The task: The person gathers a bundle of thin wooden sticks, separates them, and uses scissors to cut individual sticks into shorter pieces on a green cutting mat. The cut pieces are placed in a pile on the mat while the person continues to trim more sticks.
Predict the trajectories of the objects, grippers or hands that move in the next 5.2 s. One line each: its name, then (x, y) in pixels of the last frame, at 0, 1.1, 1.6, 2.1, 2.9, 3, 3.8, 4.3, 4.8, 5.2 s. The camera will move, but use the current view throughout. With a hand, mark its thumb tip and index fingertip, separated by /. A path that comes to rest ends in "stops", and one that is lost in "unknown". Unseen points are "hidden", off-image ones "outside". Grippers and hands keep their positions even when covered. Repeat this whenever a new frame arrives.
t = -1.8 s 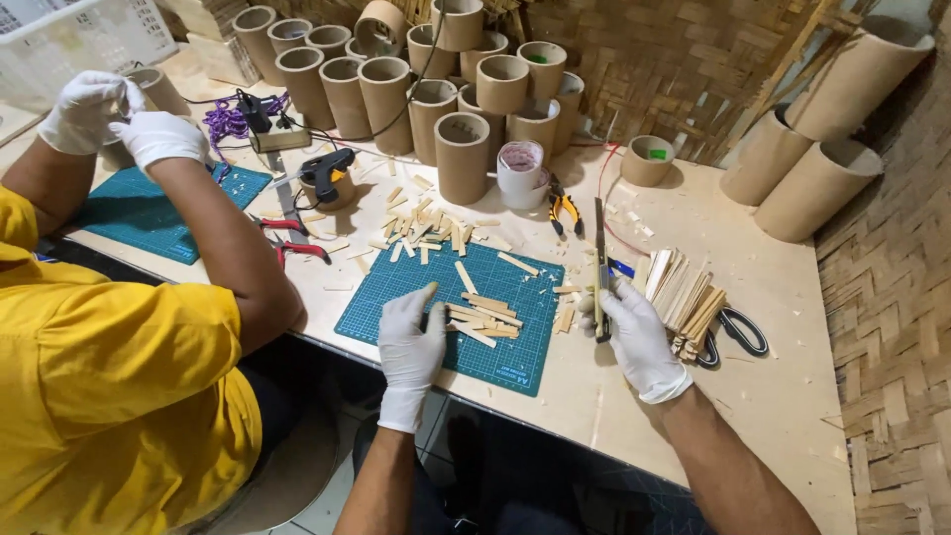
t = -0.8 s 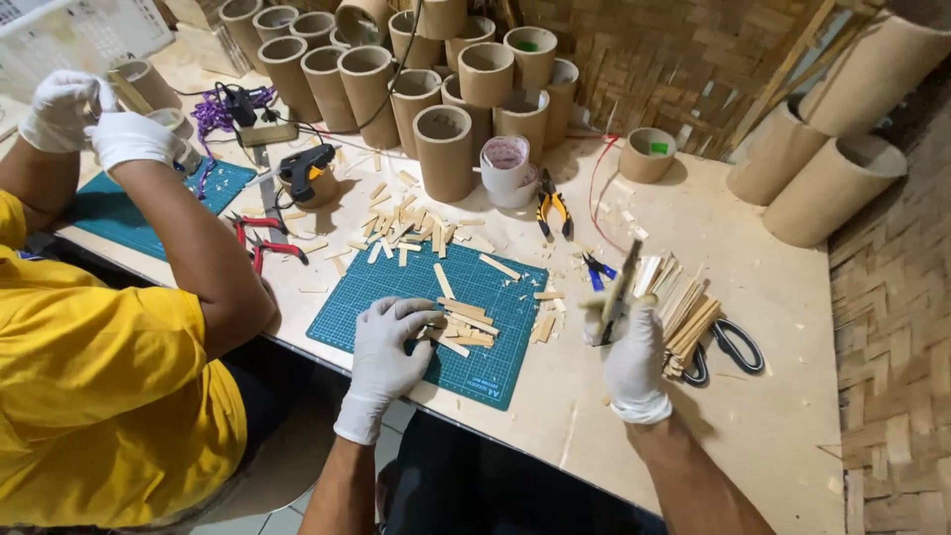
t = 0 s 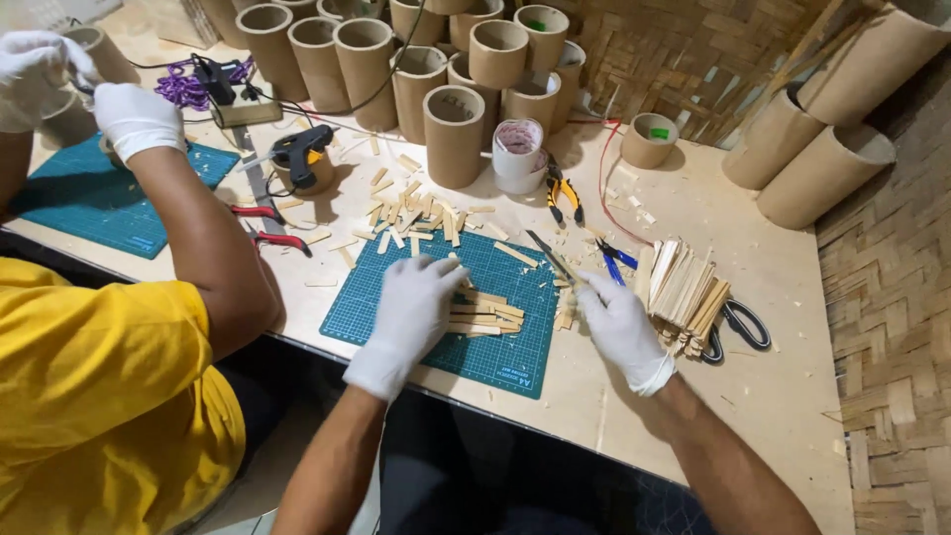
yellow utility knife: (562, 267) (480, 292) (491, 302) stops
short flat wooden stick: (464, 282) hidden hidden (433, 267) (486, 234) (491, 241) (487, 248) stops
short flat wooden stick: (516, 254) (516, 254) (501, 245) (498, 263) (502, 242) (497, 241) (492, 247) stops
left hand: (452, 287)/(470, 277) (457, 331)/(458, 294) (455, 310)/(452, 310) (437, 280)/(430, 247) (498, 251)/(498, 234) (503, 254)/(502, 235) (491, 264)/(493, 249) (487, 263)/(487, 252) (492, 260)/(490, 250) (483, 262)/(486, 249)
right hand: (573, 288)/(564, 276) (501, 285)/(497, 282) (507, 255)/(506, 253) (494, 286)/(494, 232) (507, 237)/(503, 221) (505, 242)/(500, 229) (485, 256)/(487, 240) stops

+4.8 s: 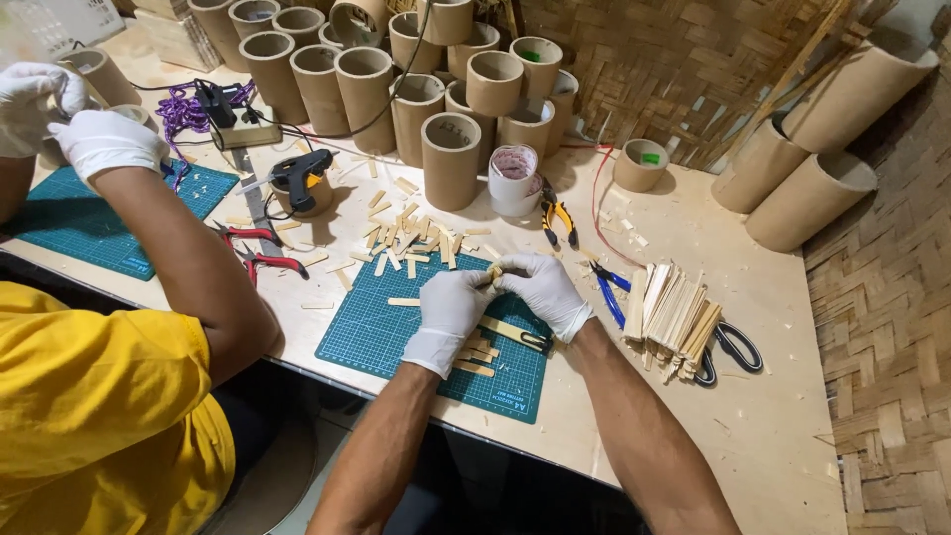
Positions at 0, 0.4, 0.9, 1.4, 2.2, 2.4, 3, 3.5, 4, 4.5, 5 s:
short flat wooden stick: (492, 273) (492, 271) (491, 274) (486, 280) (388, 317) (389, 318) (382, 316) (352, 316) (382, 320) (396, 325) (387, 337)
cut wooden stick: hidden hidden hidden hidden (461, 350) (456, 355) (436, 332) (406, 298) (395, 322) (405, 329) (392, 340)
left hand: (495, 283)/(493, 273) (486, 285)/(489, 271) (491, 287)/(489, 277) (490, 287)/(487, 278) (395, 327)/(390, 314) (398, 333)/(392, 318) (396, 329)/(386, 313) (378, 327)/(370, 305) (404, 334)/(396, 315) (419, 341)/(414, 323) (412, 349)/(407, 330)
right hand: (493, 282)/(491, 264) (489, 276)/(489, 265) (483, 287)/(493, 251) (491, 282)/(478, 253) (479, 358)/(471, 343) (466, 370)/(463, 350) (452, 355)/(452, 341) (419, 319)/(429, 301) (407, 346)/(421, 330) (413, 349)/(425, 338) (401, 366)/(417, 353)

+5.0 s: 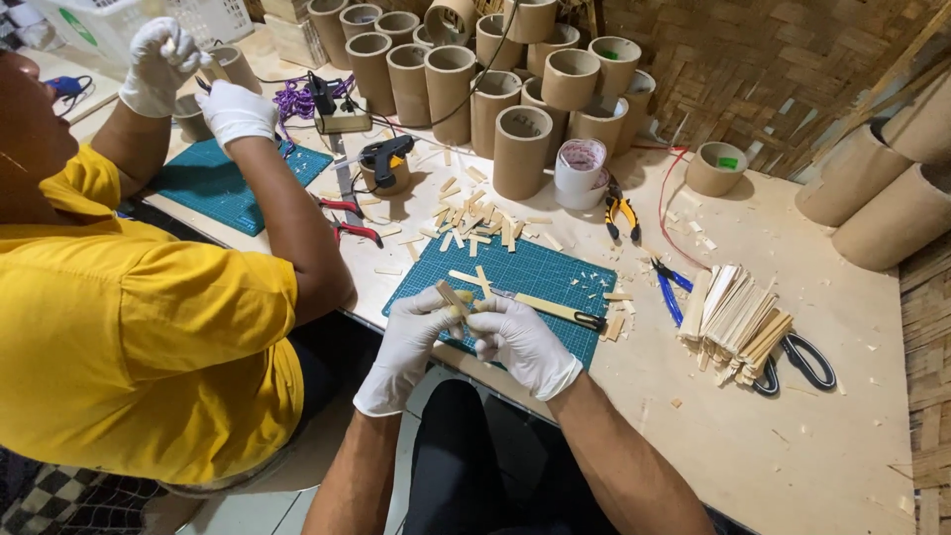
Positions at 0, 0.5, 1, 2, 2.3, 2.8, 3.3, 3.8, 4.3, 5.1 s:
left hand: (470, 308)/(467, 292) (452, 301)/(444, 289) (459, 301)/(453, 287) (449, 295)/(452, 289) (447, 296)/(450, 294) (448, 298)/(449, 295) (463, 292)/(465, 286) (463, 298)/(467, 285) (468, 301)/(468, 286) (465, 306)/(464, 289)
right hand: (459, 321)/(474, 313) (446, 283)/(438, 263) (440, 287)/(434, 264) (431, 306)/(440, 242) (421, 326)/(422, 261) (495, 330)/(499, 324) (502, 314)/(503, 312) (461, 285)/(458, 275) (464, 275)/(455, 281) (454, 301)/(448, 246)

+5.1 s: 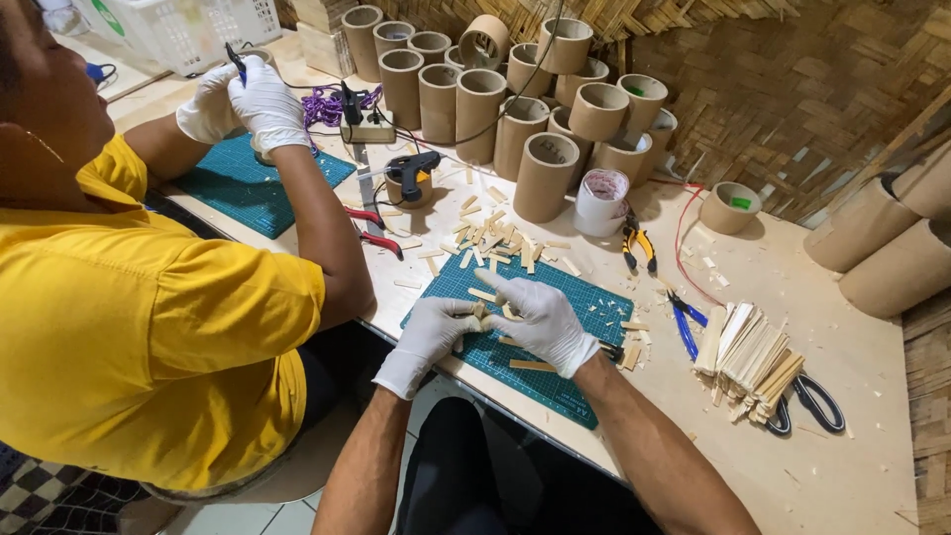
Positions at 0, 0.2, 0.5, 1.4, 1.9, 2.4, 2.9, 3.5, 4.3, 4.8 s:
yellow utility knife: (568, 339) (568, 339) (568, 339) (568, 339) (578, 326) (586, 316) (636, 282) (634, 281) (609, 321) (579, 330)
small pile of cut wooden sticks: (514, 342) (514, 342) (514, 342) (514, 342) (514, 342) (514, 342) (514, 342) (514, 342) (528, 345) (535, 339)
short flat wooden stick: (480, 312) (473, 318) (473, 315) (471, 302) (494, 292) hidden hidden hidden hidden hidden
left hand: (486, 325)/(486, 309) (482, 326)/(483, 310) (481, 328)/(483, 311) (480, 318)/(478, 308) (495, 309)/(493, 293) (492, 327)/(494, 321) (490, 297)/(498, 294) (477, 275)/(480, 279) (529, 374)/(531, 298) (546, 356)/(531, 308)
right hand: (480, 320)/(479, 265) (473, 349)/(469, 283) (465, 351)/(461, 276) (468, 314)/(471, 298) (494, 304)/(495, 283) (580, 332)/(581, 322) (611, 308)/(614, 295) (607, 302)/(610, 294) (576, 360)/(574, 312) (562, 355)/(560, 320)

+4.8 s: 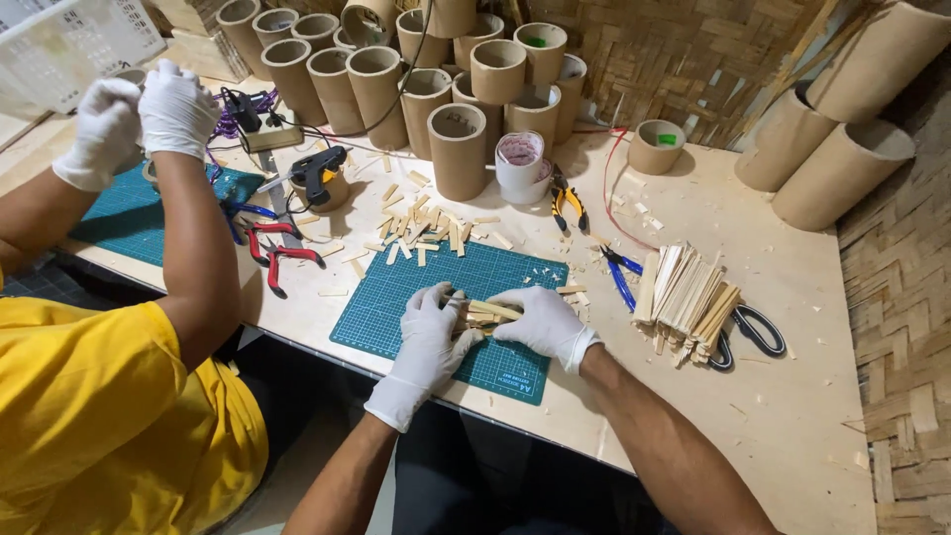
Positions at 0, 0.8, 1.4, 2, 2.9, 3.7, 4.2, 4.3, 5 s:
yellow utility knife: (496, 311) (554, 272) (514, 298) stops
bundle of long wooden sticks: (685, 300) (685, 300) (670, 298) (663, 295) (669, 302) (693, 300) (682, 298) stops
small pile of cut wooden sticks: (475, 321) (450, 303) (431, 307) stops
long flat wooden stick: hidden hidden hidden hidden hidden (722, 274) (617, 296) (615, 296) (567, 304)
left hand: (483, 339)/(462, 292) (448, 316)/(448, 286) (587, 282)/(587, 260) (634, 288)/(629, 281) (637, 286)/(640, 248) (655, 286)/(655, 273) (433, 293)/(444, 287) (428, 292)/(439, 289) (514, 296)/(517, 271)
right hand: (492, 337)/(488, 301) (550, 296)/(547, 272) (651, 264)/(692, 244) (695, 259)/(711, 243) (746, 308)/(750, 299) (725, 266)/(719, 272) (615, 278)/(617, 274) (615, 280)/(615, 271) (565, 290)/(575, 250)

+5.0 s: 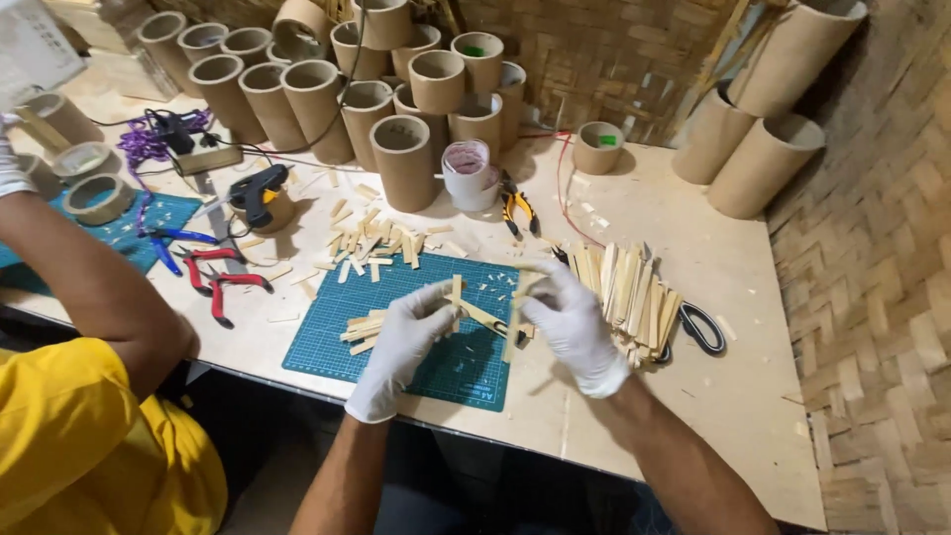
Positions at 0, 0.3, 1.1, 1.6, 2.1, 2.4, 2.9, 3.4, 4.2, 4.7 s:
black-handled scissors: (688, 327) (688, 327) (688, 327) (688, 327) (688, 327) (688, 327) (691, 329) (691, 328) (729, 228) (525, 308)
long flat wooden stick: (514, 317) (459, 313) (450, 329) (441, 336) (444, 335) (467, 340) (478, 341) (483, 340) (481, 336) (474, 333)
left hand: (462, 312)/(464, 286) (456, 330)/(466, 320) (457, 348)/(457, 333) (448, 350)/(446, 339) (453, 351)/(449, 341) (478, 358)/(470, 343) (490, 361)/(482, 343) (490, 362)/(480, 344) (485, 364)/(477, 347) (474, 354)/(470, 346)
right hand: (511, 303)/(517, 262) (452, 299)/(456, 267) (441, 328)/(437, 310) (437, 351)/(423, 301) (438, 349)/(430, 293) (459, 359)/(456, 301) (664, 345)/(690, 332) (666, 352)/(709, 317) (737, 237)/(750, 230) (466, 347)/(497, 301)

